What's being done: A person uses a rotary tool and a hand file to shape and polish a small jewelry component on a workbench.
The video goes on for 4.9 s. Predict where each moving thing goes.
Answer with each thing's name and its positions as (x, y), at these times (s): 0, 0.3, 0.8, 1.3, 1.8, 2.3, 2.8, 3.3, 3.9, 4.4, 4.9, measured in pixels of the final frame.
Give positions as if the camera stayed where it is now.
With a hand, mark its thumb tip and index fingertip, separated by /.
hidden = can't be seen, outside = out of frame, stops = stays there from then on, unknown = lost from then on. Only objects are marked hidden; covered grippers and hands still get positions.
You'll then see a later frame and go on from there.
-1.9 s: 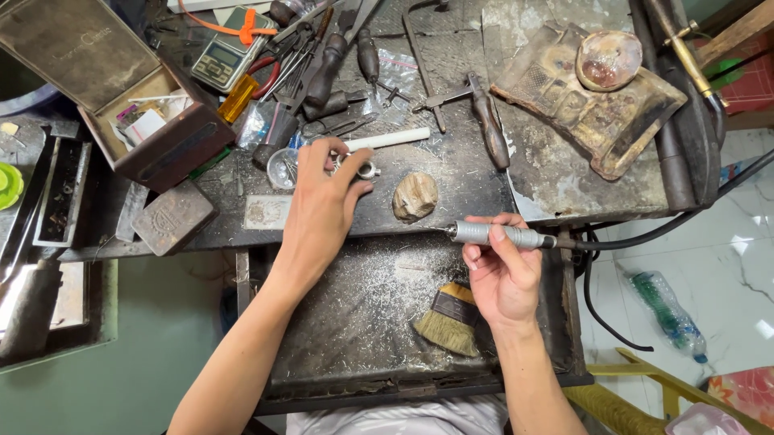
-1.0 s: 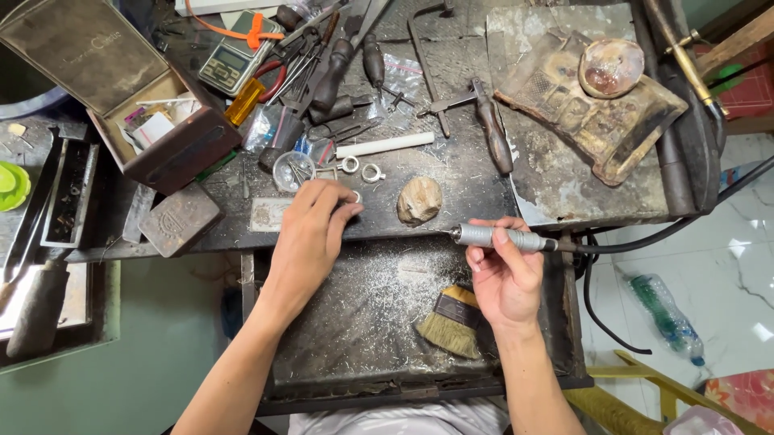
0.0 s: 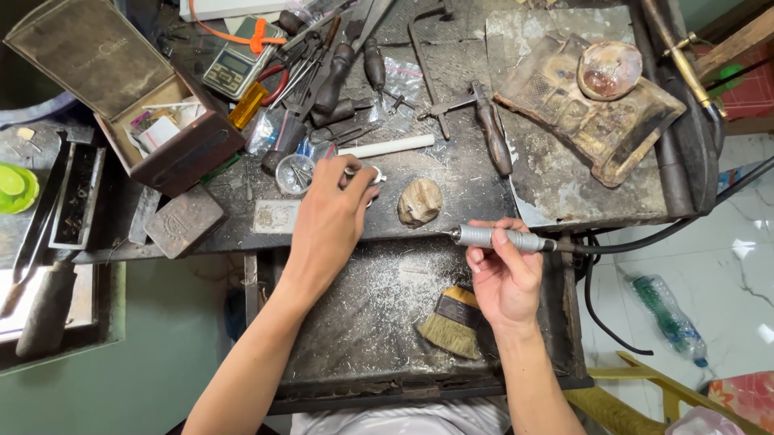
silver rotary tool handpiece: (501, 238) (500, 239) (502, 239) (501, 240) (501, 239) (502, 239) (502, 240) (504, 241) (524, 237) (508, 155) (502, 147)
silver ring with setting: (377, 175) (375, 175) (382, 169) (378, 134) (378, 136) (377, 138) (372, 151) (342, 195) (367, 174) (385, 158) (401, 165)
white stick: (386, 147) (386, 147) (386, 147) (386, 147) (386, 147) (397, 162) (399, 164) (399, 164) (401, 164) (395, 152) (395, 151)
left hand: (374, 187)/(372, 181) (374, 180)/(370, 182) (373, 167)/(380, 168) (373, 128)/(376, 135) (371, 137)/(372, 133) (378, 151)/(376, 134) (365, 155)/(377, 144) (344, 205)/(358, 183) (381, 171)/(389, 152) (390, 150)/(390, 154) (386, 153)/(388, 152)
right hand: (499, 233)/(499, 225) (499, 232)/(501, 225) (499, 233)/(501, 226) (500, 233)/(500, 226) (500, 233)/(501, 227) (500, 233)/(500, 227) (500, 233)/(500, 226) (498, 237)/(504, 227) (512, 225)/(533, 222) (497, 141)/(532, 137) (488, 132)/(525, 131)

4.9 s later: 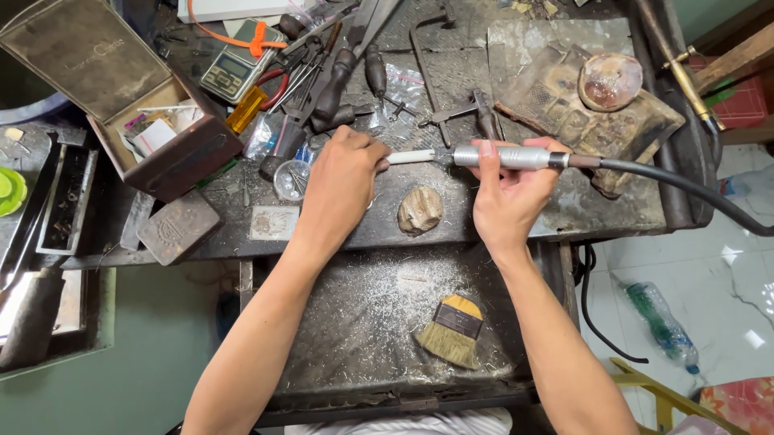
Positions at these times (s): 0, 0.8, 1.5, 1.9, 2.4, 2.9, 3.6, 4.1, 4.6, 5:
silver rotary tool handpiece: (502, 157) (531, 184) (576, 178) (543, 176) (491, 185) stops
jeweler's saw with wooden handle: (455, 112) (455, 112) (455, 112) (455, 112) (455, 112) (466, 105) (525, 155) (512, 179) (419, 205) (421, 206)
silver ring with setting: (400, 173) (434, 189) (480, 190) (453, 188) (420, 185) (404, 172) hidden hidden (413, 183) (413, 183)
white stick: (393, 158) (385, 165) (385, 165) (385, 165) (385, 165) (385, 165) (382, 146) (362, 150) stops
left hand: (385, 160)/(386, 160) (428, 184)/(429, 182) (465, 186)/(468, 167) (469, 209)/(486, 196) (423, 195)/(426, 183) (397, 175)/(400, 175) (389, 173)/(404, 155) (407, 171)/(415, 154) (397, 191)/(394, 200) (398, 191)/(392, 200)
right hand: (488, 142)/(525, 141) (525, 165)/(561, 166) (585, 159)/(610, 165) (542, 169)/(546, 167) (514, 196)/(510, 224) (502, 129)/(506, 113) (523, 229)/(526, 190) (492, 254)/(489, 232) (436, 270)/(441, 243) (440, 268)/(444, 241)

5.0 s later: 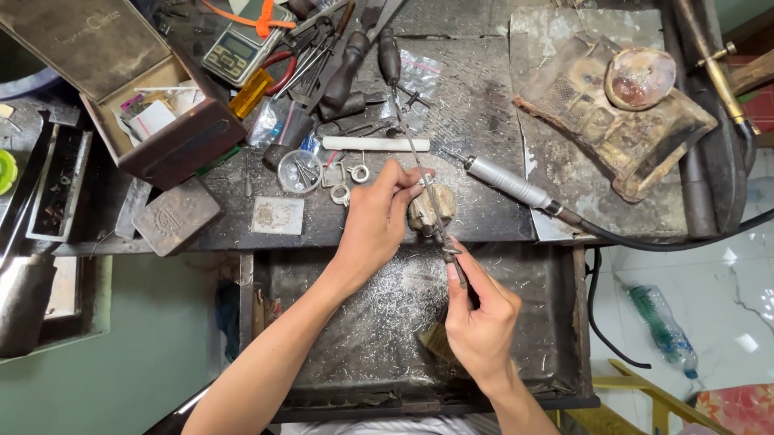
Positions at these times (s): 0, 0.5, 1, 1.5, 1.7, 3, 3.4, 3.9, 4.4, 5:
jeweler's saw with wooden handle: (434, 205) (427, 201) (421, 213) (415, 212) (416, 212) (429, 201) (429, 199) (458, 244) (491, 230) (457, 217)
left hand: (410, 189)/(404, 198) (405, 189)/(401, 196) (405, 190)/(408, 195) (404, 189)/(413, 190) (405, 190)/(407, 198) (409, 189)/(402, 194) (406, 189)/(402, 193) (413, 189)/(408, 193) (420, 188)/(423, 164) (426, 189)/(422, 180)
right hand: (451, 271)/(456, 243) (451, 271)/(452, 242) (450, 272)/(449, 241) (451, 273)/(450, 244) (455, 274)/(450, 244) (452, 270)/(458, 242) (447, 272)/(457, 246) (463, 294)/(468, 271) (474, 297)/(462, 321) (463, 283)/(455, 300)

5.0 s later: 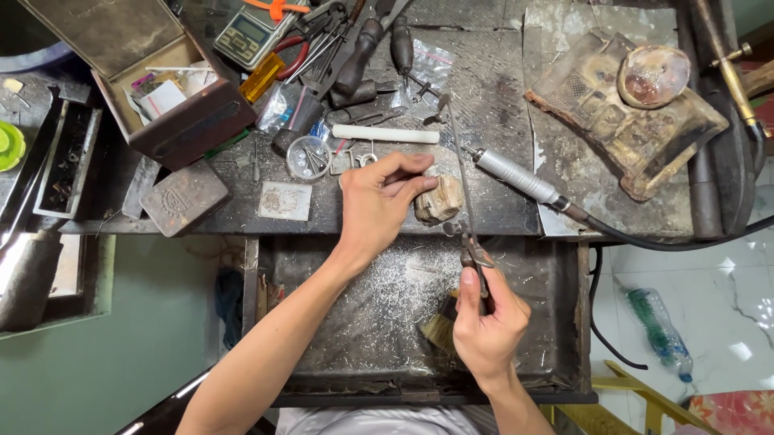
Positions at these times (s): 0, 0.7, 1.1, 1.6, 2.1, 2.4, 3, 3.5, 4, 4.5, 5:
jeweler's saw with wooden handle: (467, 205) (439, 195) (436, 193) (425, 202) (441, 224) (443, 196) (438, 188) (437, 198) (451, 227) (530, 128) (512, 79)
left hand: (435, 179)/(432, 170) (420, 178)/(407, 190) (412, 179)/(406, 188) (413, 180)/(422, 183) (419, 177)/(419, 183) (417, 175)/(408, 185) (413, 176)/(410, 185) (413, 176)/(411, 182) (415, 176)/(413, 184) (429, 176)/(423, 173) (429, 174)/(426, 165)
right hand: (468, 273)/(459, 290) (456, 267)/(464, 240) (456, 267)/(463, 241) (460, 268)/(458, 238) (468, 291)/(470, 263) (461, 264)/(472, 240) (457, 259)/(467, 233) (459, 272)/(463, 245) (468, 294)/(473, 271) (570, 144)/(588, 117) (537, 100)/(562, 78)

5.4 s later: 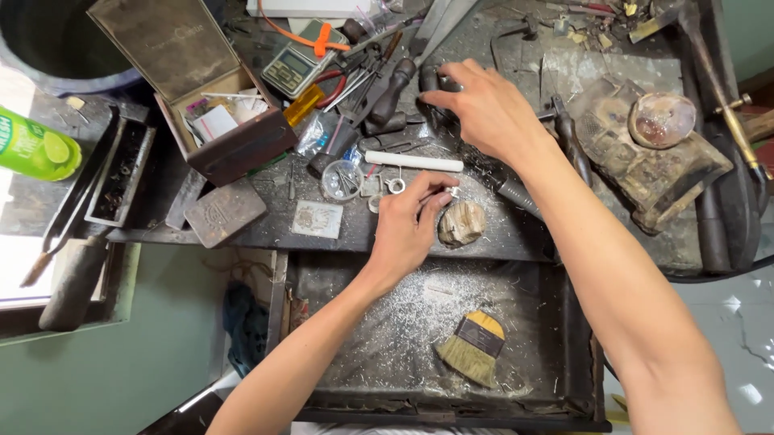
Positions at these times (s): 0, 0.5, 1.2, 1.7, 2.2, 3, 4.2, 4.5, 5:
silver ring with setting: (453, 191) (451, 189) (452, 192) (455, 192) (455, 191) (459, 191) (482, 196) (477, 199) (476, 199)
small graver with dark handle: (431, 87) (423, 98) (423, 98) (423, 98) (423, 98) (422, 98) (529, 203) (520, 215) (506, 214)
left hand: (445, 194)/(455, 185) (446, 195)/(454, 184) (446, 198)/(454, 188) (451, 198)/(457, 189) (464, 204)/(457, 183) (458, 198)/(455, 181) (472, 201)/(478, 196) (470, 202)/(470, 200) (470, 201)/(468, 200)
right hand: (476, 109)/(427, 94) (472, 64)/(445, 38) (470, 68)/(447, 68) (454, 117)/(463, 131) (471, 155)/(465, 144) (435, 109)/(447, 95) (514, 209)/(495, 202) (502, 214)/(490, 203) (495, 210)/(493, 210)

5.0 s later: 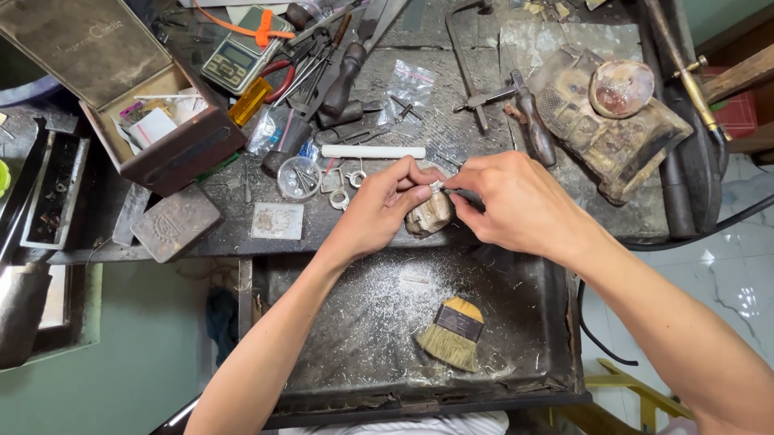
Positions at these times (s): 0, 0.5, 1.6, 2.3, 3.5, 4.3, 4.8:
right hand: (457, 196)/(456, 195) (457, 197)/(458, 196) (458, 197)/(457, 196) (455, 196)/(482, 203) (456, 192)/(473, 206) stops

